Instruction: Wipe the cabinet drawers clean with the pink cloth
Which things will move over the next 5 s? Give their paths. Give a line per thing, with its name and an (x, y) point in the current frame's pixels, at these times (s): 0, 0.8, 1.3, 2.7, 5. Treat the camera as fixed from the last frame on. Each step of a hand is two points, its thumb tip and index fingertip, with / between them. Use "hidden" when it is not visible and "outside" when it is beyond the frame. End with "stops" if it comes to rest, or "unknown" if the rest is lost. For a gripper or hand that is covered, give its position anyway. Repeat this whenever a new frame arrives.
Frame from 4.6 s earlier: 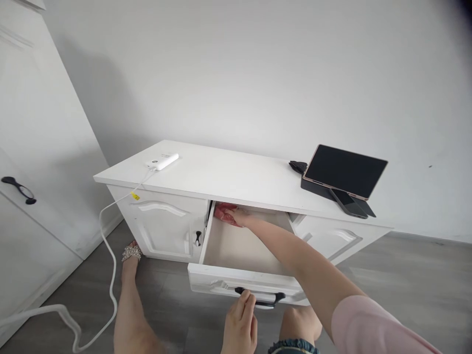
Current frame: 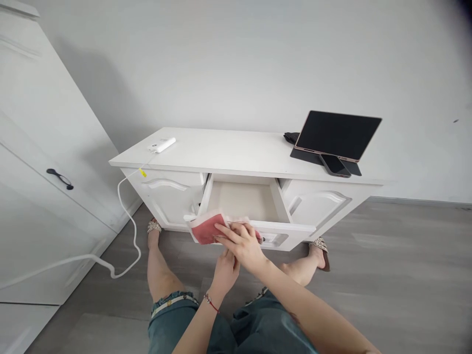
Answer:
pink cloth: (212, 228) (273, 245) (221, 247) (301, 239) (282, 294)
white drawer with black handle: (249, 225) (246, 229) (248, 228) (245, 223) (242, 189)
left hand: (233, 257)/(240, 248) (237, 255)/(242, 240) (211, 270)/(216, 260) (249, 240)/(250, 235) (189, 290)/(197, 288)
right hand: (224, 243)/(215, 235) (281, 255)/(271, 251) (227, 257)/(220, 251) (309, 252)/(301, 251) (282, 295)/(282, 295)

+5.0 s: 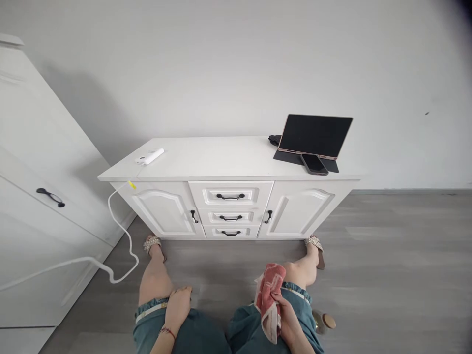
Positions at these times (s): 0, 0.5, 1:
pink cloth: (271, 294) (265, 258) (260, 232)
left hand: (183, 297)/(191, 295) (187, 293)/(198, 290) (209, 241)/(218, 230)

